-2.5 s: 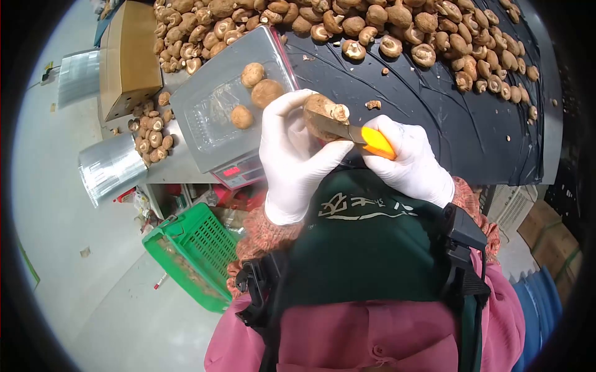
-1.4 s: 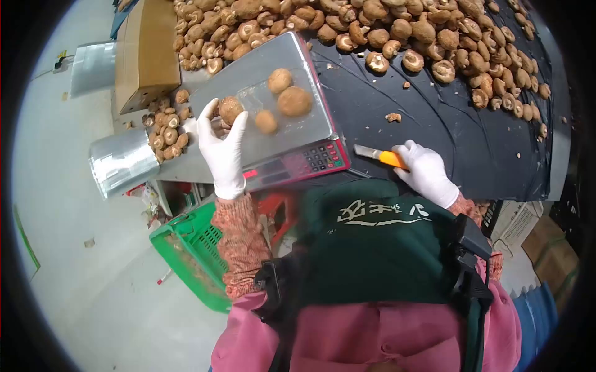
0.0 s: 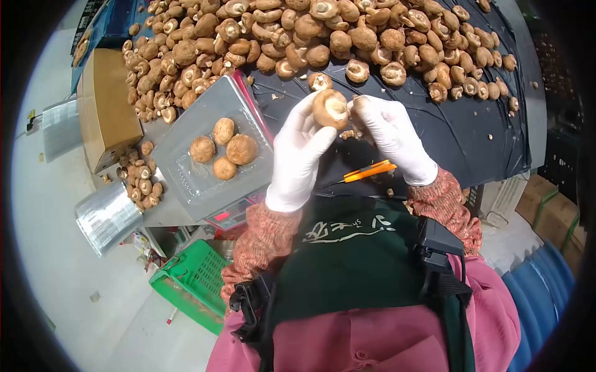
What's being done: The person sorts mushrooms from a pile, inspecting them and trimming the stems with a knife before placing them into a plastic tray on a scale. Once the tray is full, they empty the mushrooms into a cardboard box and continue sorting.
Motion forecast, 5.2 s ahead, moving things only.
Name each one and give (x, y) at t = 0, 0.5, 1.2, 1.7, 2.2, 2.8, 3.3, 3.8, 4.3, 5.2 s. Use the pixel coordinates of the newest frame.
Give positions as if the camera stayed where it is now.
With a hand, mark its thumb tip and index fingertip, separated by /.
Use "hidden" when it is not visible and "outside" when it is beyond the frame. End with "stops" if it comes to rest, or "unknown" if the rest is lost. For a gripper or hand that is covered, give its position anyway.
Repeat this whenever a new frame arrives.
round tan mushroom: (330, 109) (315, 119) (327, 134) (200, 177) (202, 180) (188, 157) stops
smooth pale brown mushroom: hidden hidden hidden hidden (360, 38) (345, 104) (336, 126) (321, 138) (184, 200) (182, 175)
small brown mushroom: hidden hidden hidden hidden hidden hidden (396, 49) (371, 79) (252, 133) (203, 181)
left hand: (333, 128)/(318, 90) (304, 140)/(304, 99) (330, 159)/(299, 120) (211, 182)/(183, 178) (200, 183)/(177, 171) (349, 131)/(323, 83) (349, 149)/(328, 103) (328, 161)/(304, 114) (202, 203)/(172, 196) (179, 187)/(161, 175)
right hand: (351, 108)/(343, 117) (364, 135)/(358, 134) (340, 136)/(325, 114) (315, 159)/(304, 139) (369, 51)/(360, 24) (373, 85)/(346, 102) (398, 65)/(403, 36) (397, 83)/(361, 68) (243, 154)/(234, 121) (289, 71)/(285, 60)

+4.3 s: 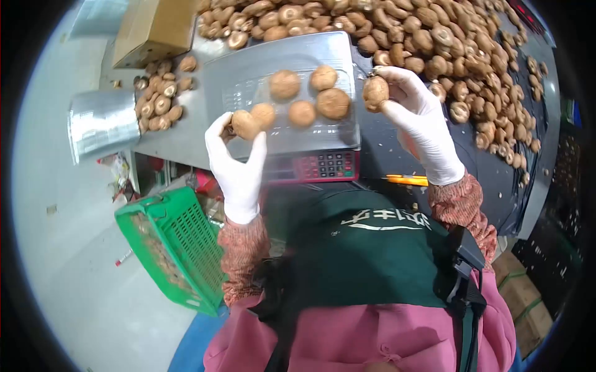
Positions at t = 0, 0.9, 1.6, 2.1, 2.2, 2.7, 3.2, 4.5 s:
smooth pale brown mushroom: (245, 124) (241, 99) stops
small brown mushroom: (376, 93) (266, 115) stops
large dark brown mushroom: hidden (413, 53) (447, 63) hidden hidden hidden hidden hidden
orange-brown mushroom: hidden hidden hidden hidden hidden (490, 118) (475, 138) (500, 135)
left hand: (265, 137)/(232, 112) (234, 109)/(219, 87) (434, 96)/(428, 58) (427, 117)/(423, 91) (432, 124)/(431, 99) (437, 139)/(439, 118) (485, 157)/(482, 125) (471, 175)/(478, 150)
right hand: (382, 105)/(375, 73) (414, 64)/(418, 55) (469, 72)/(459, 61) (467, 218)/(469, 210) (479, 183)/(481, 175) (506, 129)/(500, 121) (494, 150)/(486, 131) (510, 167)/(503, 161)

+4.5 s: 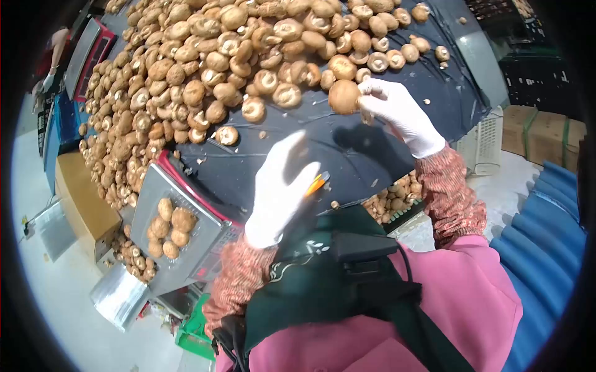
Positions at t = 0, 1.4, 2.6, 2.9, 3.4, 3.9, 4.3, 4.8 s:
large smooth brown mushroom: (345, 97) (206, 195) (170, 252) (169, 251) (161, 241) (165, 238) (164, 234) (148, 233)
left hand: (312, 168)/(299, 135) (191, 201)/(201, 179) (180, 254)/(163, 250) (177, 251)/(158, 246) (172, 246)/(159, 243) (173, 246)/(161, 245) (169, 225)/(148, 222) (164, 235)/(132, 233)
right hand: (359, 100)/(353, 100) (307, 169)/(277, 155) (340, 190)/(307, 164) (298, 201)/(263, 185) (329, 122)/(313, 107) (310, 108)/(299, 101) (299, 110)/(289, 102) (299, 126)/(285, 119)

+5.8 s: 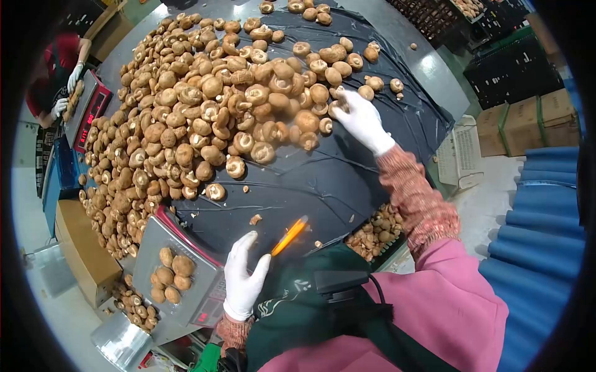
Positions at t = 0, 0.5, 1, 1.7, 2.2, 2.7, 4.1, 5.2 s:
large mushroom with thick stem: (339, 108) (326, 101) (289, 180) (279, 180) hidden hidden hidden hidden
medium tan mushroom: hidden hidden (352, 103) (352, 103) (352, 103) (352, 103) (358, 96) (276, 191)
left hand: (267, 258)/(254, 235) (271, 245)/(260, 223) (298, 204)/(272, 162) (288, 200)/(264, 161) (308, 212)/(302, 181) (303, 211)/(302, 188) (302, 209)/(302, 189) (278, 196)/(277, 175)
right hand: (333, 116)/(334, 98) (336, 114)/(317, 92) (308, 173)/(291, 181) (316, 161)/(306, 155) (383, 167)/(377, 154) (378, 104)/(373, 96) (366, 99)/(357, 99) (349, 69)/(337, 64)

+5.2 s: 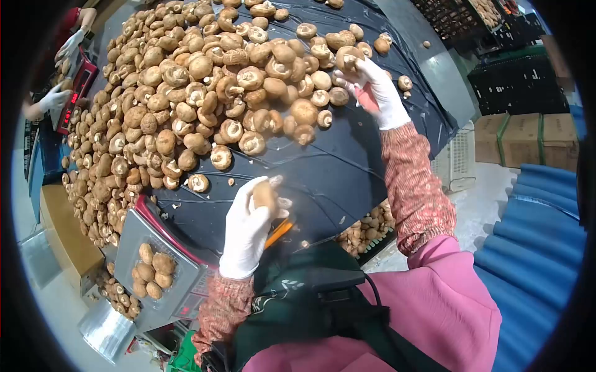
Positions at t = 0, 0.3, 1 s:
medium tan mushroom: (264, 197) (258, 216) (158, 313)
plump brown mushroom: (349, 60) (345, 76) (137, 283)
left hand: (267, 207)/(267, 177) (237, 225)/(261, 192) (162, 322)/(148, 309)
right hand: (360, 60)/(347, 54) (374, 81)/(334, 72) (146, 289)/(131, 272)

